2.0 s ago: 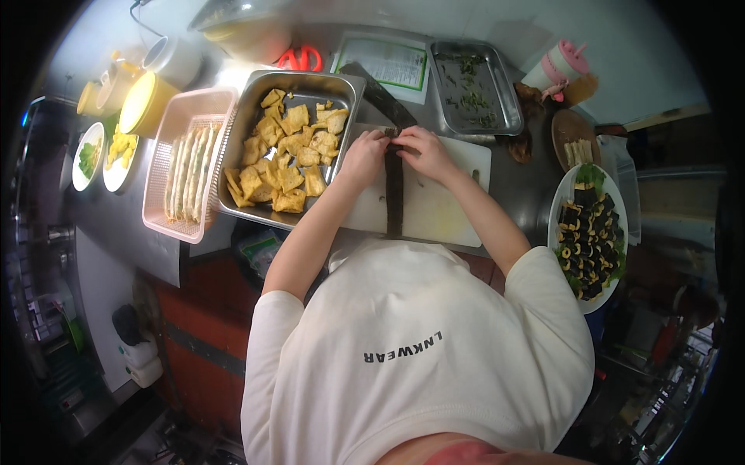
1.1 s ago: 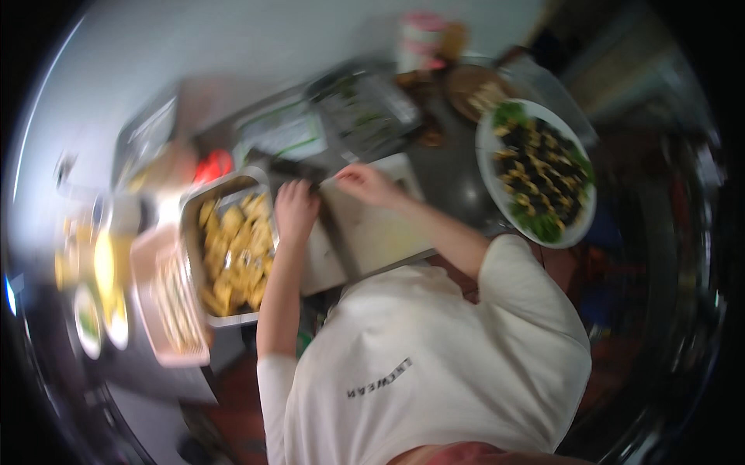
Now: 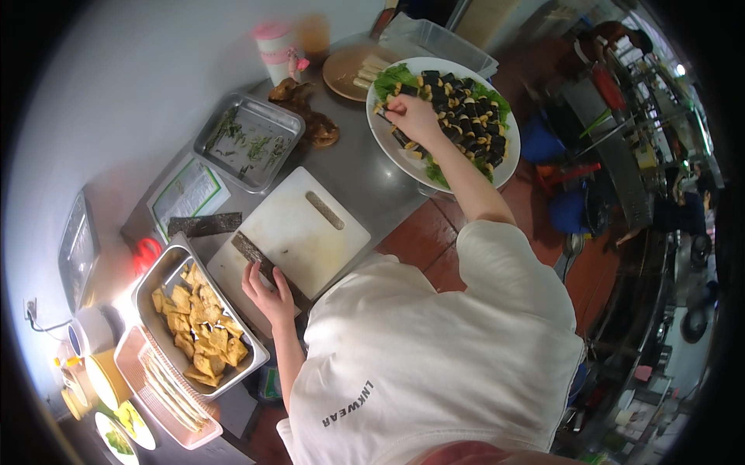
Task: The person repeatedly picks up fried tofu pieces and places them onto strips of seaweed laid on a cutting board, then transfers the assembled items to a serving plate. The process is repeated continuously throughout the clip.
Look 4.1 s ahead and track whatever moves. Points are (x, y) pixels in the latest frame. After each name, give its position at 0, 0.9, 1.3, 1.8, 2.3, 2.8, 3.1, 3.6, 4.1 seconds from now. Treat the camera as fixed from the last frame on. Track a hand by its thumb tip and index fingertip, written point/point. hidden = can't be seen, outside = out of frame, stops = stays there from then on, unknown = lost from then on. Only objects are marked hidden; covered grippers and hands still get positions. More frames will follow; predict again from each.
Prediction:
dark seaweed strip: (257, 260) (257, 260) (257, 260) (257, 260) (257, 260) (257, 260) (276, 258) (270, 262) (268, 263)
fried tofu piece: hidden hidden hidden hidden (198, 324) (266, 243) (291, 217) (301, 261) (297, 267)
left hand: (274, 270)/(257, 262) (281, 264)/(262, 255) (291, 259)/(268, 250) (287, 259)/(272, 255) (286, 262)/(268, 254) (304, 283)/(278, 266) (312, 266)/(289, 248) (320, 274)/(273, 248) (295, 270)/(255, 258)
right hand: (388, 113)/(392, 108) (205, 305)/(199, 299) (225, 350)/(212, 340) (209, 336)/(199, 335) (206, 320)/(203, 321) (272, 237)/(272, 233) (299, 221)/(300, 218) (306, 259)/(307, 250) (265, 141)/(267, 133)

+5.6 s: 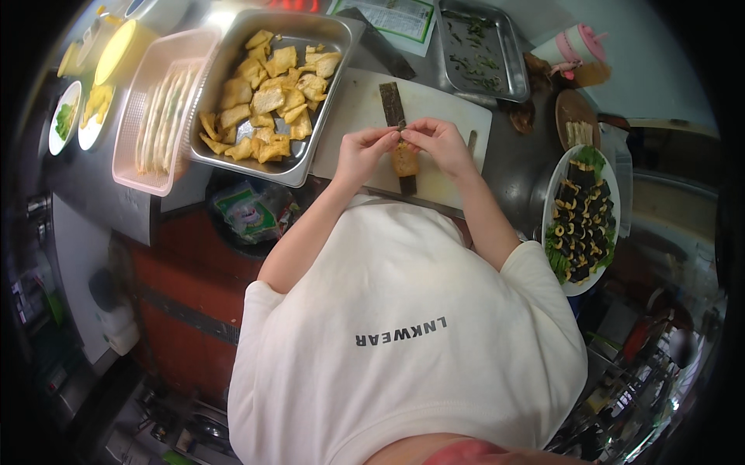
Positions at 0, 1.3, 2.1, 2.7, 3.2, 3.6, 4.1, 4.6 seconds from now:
dark seaweed strip: (397, 126) (397, 120) (396, 117) (394, 116) (397, 114) (395, 107) (395, 99) (396, 93)
fried tofu piece: (405, 160) (403, 148) (404, 144) (401, 143) hidden hidden hidden hidden
left hand: (395, 135)/(397, 131) (399, 170)/(396, 162) (395, 158)/(396, 153) (391, 150)/(395, 142) (391, 146)/(396, 134) (393, 138)/(399, 126) (389, 125)/(397, 113) (389, 110)/(396, 100)
right hand: (404, 134)/(402, 133) (410, 166)/(412, 160) (411, 164)/(406, 153) (409, 156)/(405, 142) (407, 147)/(402, 134) (408, 133)/(403, 122) (407, 121)/(399, 109) (405, 108)/(400, 98)

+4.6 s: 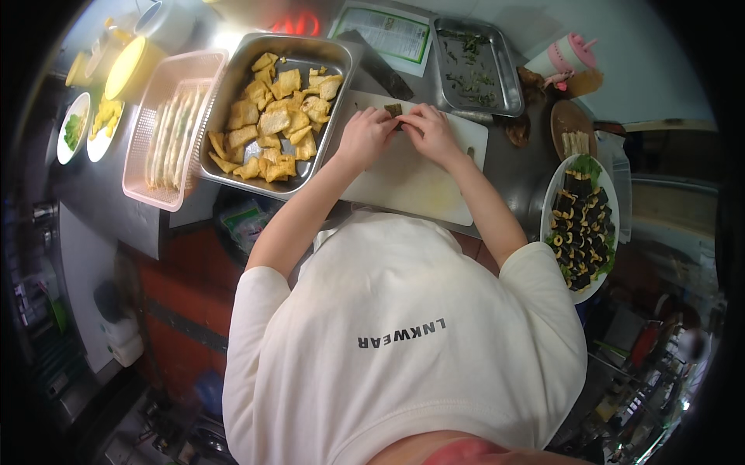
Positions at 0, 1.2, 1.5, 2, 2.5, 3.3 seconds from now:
dark seaweed strip: (395, 114) (430, 142) (540, 148) (604, 182) (585, 182) hidden
left hand: (389, 130)/(396, 120) (407, 136)/(406, 128) (411, 146)/(407, 123) (361, 164)/(369, 149) (355, 160)/(359, 152) (361, 166)/(361, 156)
right hand: (404, 128)/(399, 118) (409, 149)/(409, 135) (527, 155)/(532, 144) (595, 174)/(601, 174) (382, 170)/(380, 160) (381, 68)/(382, 64)

